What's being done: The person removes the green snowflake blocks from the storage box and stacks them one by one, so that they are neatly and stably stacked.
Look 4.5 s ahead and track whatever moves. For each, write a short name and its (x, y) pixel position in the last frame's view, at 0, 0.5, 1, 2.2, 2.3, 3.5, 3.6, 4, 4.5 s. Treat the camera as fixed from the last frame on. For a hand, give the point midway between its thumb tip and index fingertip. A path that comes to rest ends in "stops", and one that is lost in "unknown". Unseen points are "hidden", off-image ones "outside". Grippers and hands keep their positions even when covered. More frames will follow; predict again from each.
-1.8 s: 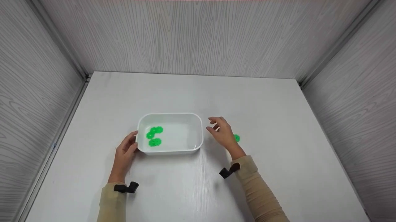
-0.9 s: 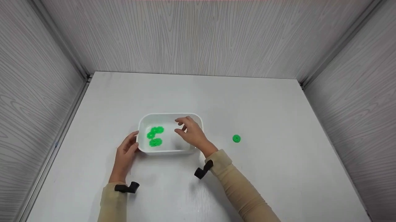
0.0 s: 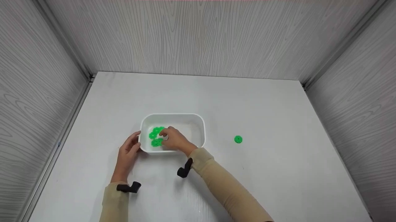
green snowflake block: (160, 142) (160, 142) (160, 141) (176, 134) (178, 134) (217, 127) (220, 128) (233, 131) (241, 136)
right hand: (158, 136) (156, 140) (156, 140) (173, 132) (174, 131) (213, 124) (216, 124) (228, 128) (236, 132)

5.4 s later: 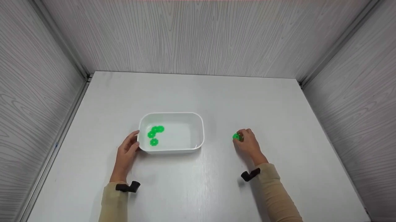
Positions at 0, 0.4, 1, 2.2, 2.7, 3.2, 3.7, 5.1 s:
right hand: (233, 133) (233, 133) (233, 133) (222, 127) (204, 125) (181, 126) (165, 128) (152, 140)

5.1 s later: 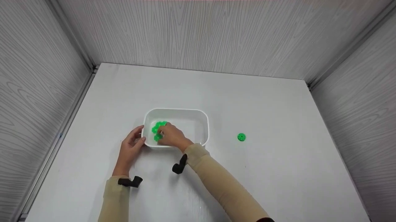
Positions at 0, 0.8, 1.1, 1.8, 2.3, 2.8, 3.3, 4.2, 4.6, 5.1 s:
green snowflake block: (158, 138) (158, 138) (159, 138) (163, 137) (162, 137) (164, 135) (169, 132) (187, 125) (199, 123) (216, 123)
right hand: (156, 135) (155, 136) (157, 135) (160, 135) (159, 134) (161, 133) (165, 130) (184, 122) (196, 120) (212, 120)

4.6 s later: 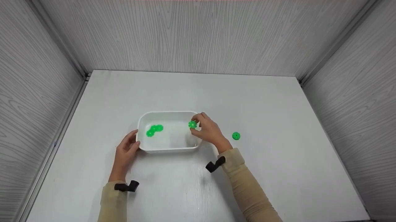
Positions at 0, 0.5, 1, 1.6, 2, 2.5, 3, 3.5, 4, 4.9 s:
green snowflake block: (192, 125) (209, 123) (221, 129) (237, 132) (238, 134) stops
right hand: (189, 122) (205, 121) (218, 126) (233, 129) (235, 132) (233, 132) (233, 133) (234, 132) (228, 127) (198, 124)

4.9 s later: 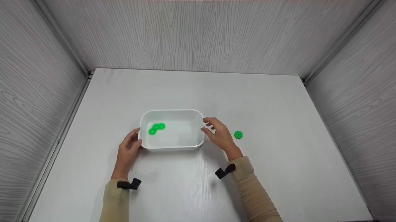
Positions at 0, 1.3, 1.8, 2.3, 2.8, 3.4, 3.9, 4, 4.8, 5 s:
green snowflake block: (161, 126) (161, 126) (161, 126) (161, 126) (160, 126) (162, 126) (161, 126) (162, 126) (175, 124) (180, 124)
right hand: (200, 122) (160, 123) (158, 122) (159, 124) (159, 125) (159, 124) (159, 124) (159, 124) (172, 121) (178, 122)

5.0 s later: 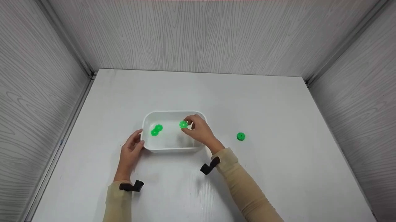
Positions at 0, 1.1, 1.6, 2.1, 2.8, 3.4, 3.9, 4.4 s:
green snowflake block: (183, 125) (213, 130) (228, 134) (241, 135) stops
right hand: (180, 123) (210, 128) (225, 132) (238, 132) (239, 133) (239, 133) (239, 133) (239, 129)

